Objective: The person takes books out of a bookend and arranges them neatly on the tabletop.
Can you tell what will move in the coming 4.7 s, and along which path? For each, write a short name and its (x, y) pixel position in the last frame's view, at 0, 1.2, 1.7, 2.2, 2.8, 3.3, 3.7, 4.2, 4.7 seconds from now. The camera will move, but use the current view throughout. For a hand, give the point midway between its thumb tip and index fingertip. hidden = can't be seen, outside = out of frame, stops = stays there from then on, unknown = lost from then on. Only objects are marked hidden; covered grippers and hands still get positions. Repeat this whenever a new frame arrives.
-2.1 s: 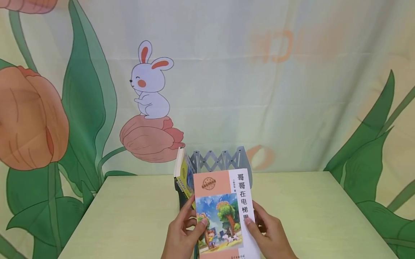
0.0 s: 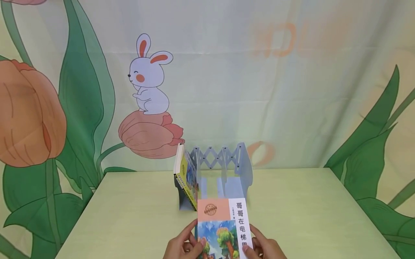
pink and white illustrated book: (224, 236) (222, 243) stops
left hand: (198, 217) (199, 227) (198, 228) (198, 230) (198, 233) (197, 229) (196, 224) (198, 217) (198, 212)
right hand: (234, 222) (231, 234) (230, 235) (231, 237) (233, 234) (231, 229) (231, 225) (230, 221) (229, 218)

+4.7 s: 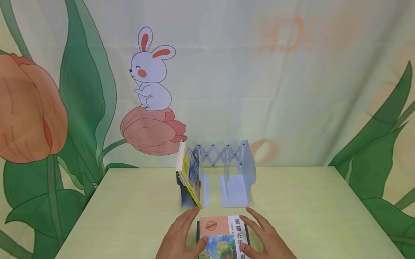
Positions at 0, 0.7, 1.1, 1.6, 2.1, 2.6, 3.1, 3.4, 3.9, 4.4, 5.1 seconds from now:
left hand: (201, 211) (180, 186) (173, 175) (173, 171) (172, 170) (177, 169) (178, 168) stops

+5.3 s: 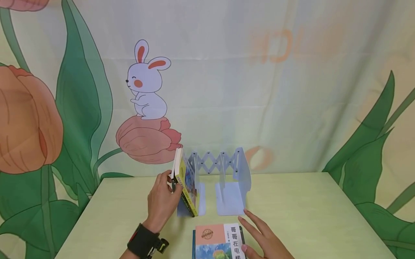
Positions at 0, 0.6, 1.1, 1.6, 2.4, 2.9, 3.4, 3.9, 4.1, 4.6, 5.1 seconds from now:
dark Sherlock Holmes book: (182, 195) (181, 190) (180, 190) (178, 192) (175, 181) (174, 179) (173, 173) (172, 168) (171, 166) (169, 162) (166, 157)
left hand: (174, 172) (176, 170) (175, 169) (174, 170) (171, 165) (170, 164) (168, 160) (167, 155) (166, 153) (164, 151) (160, 147)

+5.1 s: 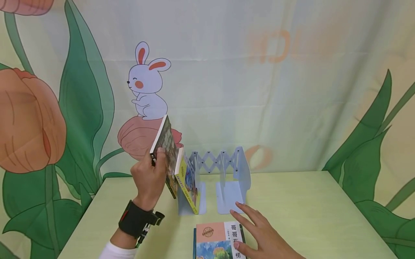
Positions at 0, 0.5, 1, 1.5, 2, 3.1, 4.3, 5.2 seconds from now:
dark Sherlock Holmes book: (167, 156) (163, 152) (158, 148) (166, 152) (182, 168) (208, 204) (215, 218) (219, 221)
left hand: (161, 147) (155, 144) (150, 144) (155, 151) (165, 161) (185, 174) (190, 174) (193, 177)

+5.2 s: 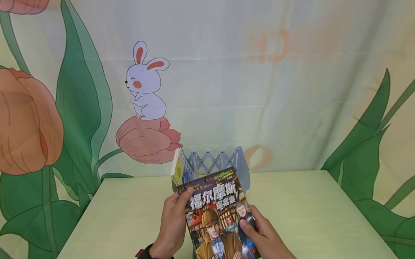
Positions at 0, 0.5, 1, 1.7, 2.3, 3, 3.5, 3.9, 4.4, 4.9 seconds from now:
dark Sherlock Holmes book: (219, 222) (220, 220) (223, 218) (227, 215) (225, 218) (224, 225) (224, 231) (222, 235) (221, 241) (221, 243)
left hand: (192, 177) (191, 178) (195, 183) (196, 195) (197, 197) (196, 202) (196, 207) (196, 212) (194, 220) (195, 225)
right hand: (232, 201) (234, 202) (237, 203) (240, 199) (239, 200) (238, 203) (238, 208) (238, 213) (236, 219) (236, 224)

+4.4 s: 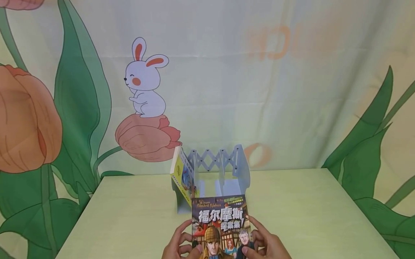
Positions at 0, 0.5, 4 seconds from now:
dark Sherlock Holmes book: (220, 240) (220, 242) (220, 248)
left hand: (194, 218) (194, 223) (191, 235)
right hand: (236, 218) (236, 223) (236, 234)

